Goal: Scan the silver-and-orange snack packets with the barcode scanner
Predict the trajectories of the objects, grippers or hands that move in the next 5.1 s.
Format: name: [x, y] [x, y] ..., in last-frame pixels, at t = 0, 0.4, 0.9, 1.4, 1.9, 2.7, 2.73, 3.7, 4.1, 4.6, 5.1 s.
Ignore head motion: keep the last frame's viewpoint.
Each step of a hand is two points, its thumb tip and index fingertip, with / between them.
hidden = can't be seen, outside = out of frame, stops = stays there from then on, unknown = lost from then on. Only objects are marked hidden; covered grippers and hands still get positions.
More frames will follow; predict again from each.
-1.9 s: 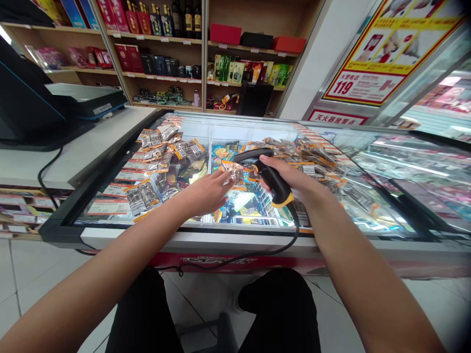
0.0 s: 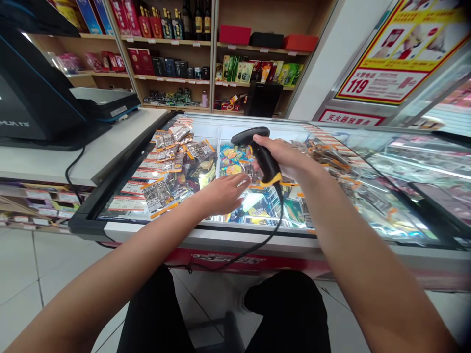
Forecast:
black and yellow barcode scanner: [261, 153] [257, 160] [258, 160] [258, 170] [256, 162] [248, 167] [249, 168] [252, 160] [252, 164] [256, 171] [246, 174]
silver-and-orange snack packet: [204, 150] [206, 151] [224, 160] [225, 160] [231, 162] hidden hidden hidden hidden hidden hidden
silver-and-orange snack packet: hidden hidden hidden hidden hidden [183, 157] [183, 157] [208, 167] [223, 177] [227, 177] [231, 186]
left hand: [242, 199]/[251, 183] [217, 166]/[220, 162] [221, 175]/[223, 165] [218, 176]/[225, 171] [226, 182]/[233, 177] [202, 173]/[193, 168] [202, 174]/[194, 169] [208, 173]/[214, 163] [220, 181]/[221, 168] [223, 182]/[216, 168] [202, 168]/[212, 164]
right hand: [250, 138]/[250, 156] [248, 145]/[250, 160] [248, 146]/[251, 162] [245, 155]/[249, 174] [248, 146]/[244, 164] [238, 156]/[248, 173] [238, 156]/[249, 173] [245, 147]/[246, 162] [243, 149]/[245, 167] [244, 152]/[245, 172] [237, 154]/[232, 174]

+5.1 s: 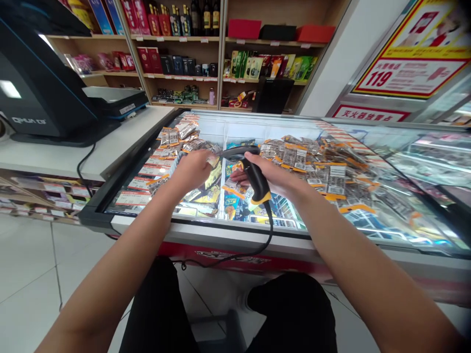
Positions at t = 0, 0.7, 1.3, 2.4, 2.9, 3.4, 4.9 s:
black and yellow barcode scanner: [252, 171] [256, 164] [262, 164] [251, 168] [259, 163] [260, 162] [248, 174]
silver-and-orange snack packet: [158, 186] [178, 180] [226, 168] hidden hidden hidden hidden
silver-and-orange snack packet: hidden hidden hidden [188, 147] [187, 152] [233, 168] hidden
left hand: [207, 164]/[217, 160] [195, 184]/[201, 164] [223, 173]/[224, 153] [207, 161]/[204, 149] [201, 158]/[197, 153] [222, 171]/[233, 152] [212, 165]/[216, 156]
right hand: [243, 150]/[237, 171] [247, 146]/[244, 159] [252, 146]/[253, 167] [242, 152]/[238, 168] [248, 151]/[254, 166] [251, 148]/[256, 164] [240, 156]/[237, 178]

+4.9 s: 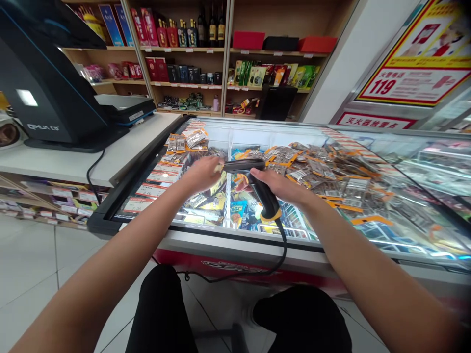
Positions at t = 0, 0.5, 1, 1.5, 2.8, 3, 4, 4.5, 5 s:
black and yellow barcode scanner: [258, 183] [262, 178] [268, 172] [265, 180] [261, 174] [262, 173] [262, 176] [265, 173] [255, 177]
silver-and-orange snack packet: [176, 144] [175, 147] [202, 160] [212, 168] hidden hidden hidden hidden hidden
silver-and-orange snack packet: hidden hidden [173, 157] [173, 157] [171, 154] [186, 158] [228, 175] [240, 180] hidden
left hand: [220, 173]/[223, 163] [188, 159]/[191, 152] [209, 169]/[215, 158] [210, 177]/[215, 166] [189, 159]/[179, 152] [198, 166]/[191, 158] [225, 183]/[222, 166] [233, 188]/[231, 170] [204, 150]/[192, 130]
right hand: [250, 166]/[246, 187] [252, 165]/[256, 181] [257, 161]/[263, 175] [253, 163]/[257, 187] [251, 158]/[248, 173] [253, 159]/[254, 174] [252, 160]/[253, 183] [258, 154]/[254, 177] [246, 165]/[239, 176]

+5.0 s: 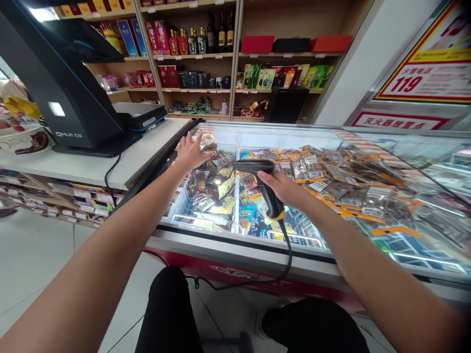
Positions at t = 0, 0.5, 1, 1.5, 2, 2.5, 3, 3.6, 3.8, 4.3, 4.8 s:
black and yellow barcode scanner: [265, 183] [266, 184] [275, 181] [275, 178] [272, 187] [279, 180] [268, 180] [275, 179] [276, 175] [278, 175] [266, 173]
silver-and-orange snack packet: [207, 144] [218, 157] [223, 159] [225, 157] [239, 171] [251, 176] [260, 179] [260, 179] [260, 179] [260, 179] hidden
silver-and-orange snack packet: hidden hidden hidden hidden hidden hidden [225, 163] [237, 172] stops
left hand: [214, 155]/[202, 135] [218, 165]/[218, 150] [217, 187]/[218, 170] [220, 166]/[218, 156] [228, 170]/[224, 173] [229, 177]/[232, 175] [219, 169]/[224, 163] [222, 177]/[234, 179] [215, 170]/[225, 169] [209, 169]/[212, 166] [212, 171]/[212, 168]
right hand: [256, 171]/[249, 182] [254, 176]/[248, 184] [263, 173]/[273, 186] [264, 170]/[268, 182] [260, 172]/[264, 188] [269, 163]/[270, 183] [260, 164]/[251, 177] [266, 160]/[264, 180] [268, 157]/[266, 178] [269, 157]/[269, 175] [253, 158]/[259, 175]

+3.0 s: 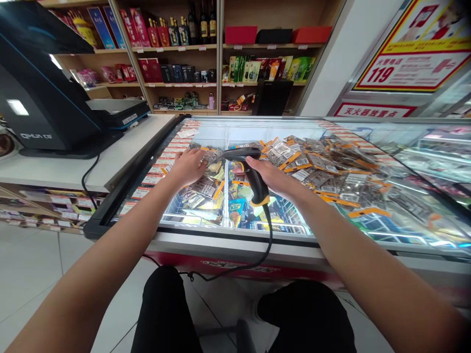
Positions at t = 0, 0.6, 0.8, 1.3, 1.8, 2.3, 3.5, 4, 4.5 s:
black and yellow barcode scanner: [252, 172] [259, 170] [259, 166] [261, 166] [248, 165] [250, 155] [242, 186] [248, 181] [249, 166]
silver-and-orange snack packet: [210, 157] [222, 166] [220, 165] [220, 165] [220, 165] [224, 167] hidden hidden hidden
silver-and-orange snack packet: hidden hidden [207, 186] [207, 186] [207, 186] [207, 186] [222, 188] hidden hidden
silver-and-orange snack packet: hidden hidden hidden hidden hidden hidden hidden [196, 167] [236, 175]
left hand: [205, 163]/[210, 158] [208, 172]/[221, 173] [201, 165]/[211, 164] [195, 164]/[198, 161] [198, 166]/[198, 163] [217, 174]/[219, 169] [219, 190]/[222, 168] [204, 179]/[206, 165] [235, 186]/[227, 170]
right hand: [243, 156]/[236, 170] [249, 152]/[249, 172] [251, 149]/[250, 170] [252, 149]/[253, 167] [236, 150]/[243, 167] [245, 135]/[244, 155] [229, 171]/[238, 189] [236, 165]/[243, 188] [244, 147]/[243, 167]

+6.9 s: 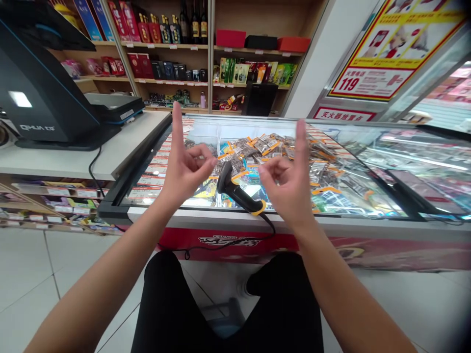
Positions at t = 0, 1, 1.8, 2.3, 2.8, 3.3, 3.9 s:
black and yellow barcode scanner: [235, 190] [244, 191] [203, 161] [251, 153] [255, 153] [240, 138] [251, 135]
pile of silver-and-orange snack packets: [283, 162] [283, 162] [283, 162] [286, 167] [284, 168] [276, 170] [278, 170]
left hand: [221, 162]/[179, 109] [238, 183]/[240, 187] [210, 168]/[206, 164] [254, 158]/[252, 156] [258, 161]/[254, 160] [241, 144]/[238, 144] [250, 141]/[247, 138]
right hand: [255, 170]/[291, 127] [276, 186]/[263, 181] [329, 171]/[344, 158] [309, 166]/[314, 155] [293, 164]/[293, 153] [310, 134]/[307, 135] unknown

